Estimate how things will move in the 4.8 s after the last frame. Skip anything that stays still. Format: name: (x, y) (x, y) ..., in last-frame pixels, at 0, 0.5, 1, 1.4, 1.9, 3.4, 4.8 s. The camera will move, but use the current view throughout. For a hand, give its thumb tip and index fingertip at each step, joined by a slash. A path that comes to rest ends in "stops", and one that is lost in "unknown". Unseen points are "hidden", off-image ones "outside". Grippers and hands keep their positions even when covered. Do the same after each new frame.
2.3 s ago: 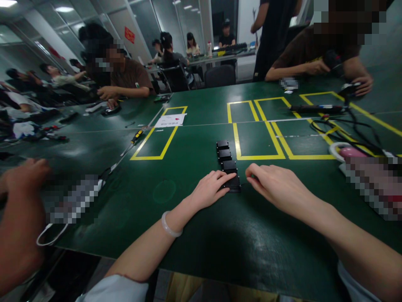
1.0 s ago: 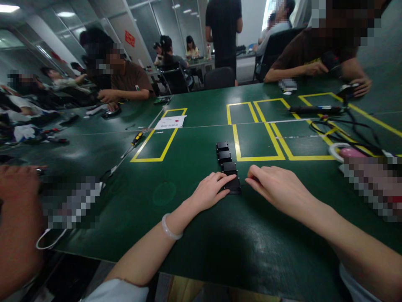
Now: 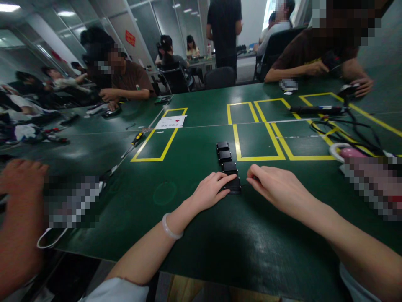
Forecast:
small screwdriver: (252, 177) (252, 176) (251, 177) (251, 178) (251, 177) (248, 170) (246, 172)
right hand: (250, 180)/(251, 181) (250, 178)/(253, 180) (248, 180)/(253, 182) (248, 183)/(250, 180) (249, 182)/(251, 180) (245, 173)/(246, 173) (238, 174)/(245, 175)

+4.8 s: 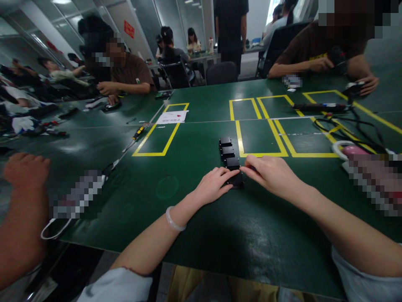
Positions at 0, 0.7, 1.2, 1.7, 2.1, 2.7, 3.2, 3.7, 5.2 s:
right hand: (242, 169)/(248, 170) (248, 168)/(250, 167) (248, 168)/(251, 169) (250, 169)/(253, 169) stops

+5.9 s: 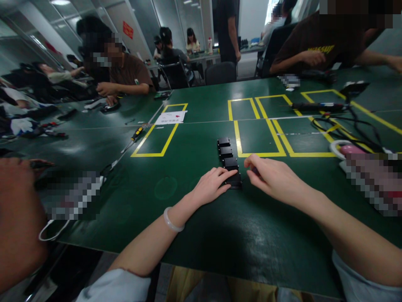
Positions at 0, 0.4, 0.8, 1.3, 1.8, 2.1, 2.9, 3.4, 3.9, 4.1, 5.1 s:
right hand: (248, 172)/(247, 170) (248, 173)/(248, 172) (247, 173)/(253, 175) (246, 173)/(252, 173) (247, 172)/(253, 172) (250, 171)/(249, 167) (249, 171)/(250, 170) (249, 172)/(251, 172) (248, 172)/(251, 172) (250, 173)/(248, 168) (252, 172)/(253, 172)

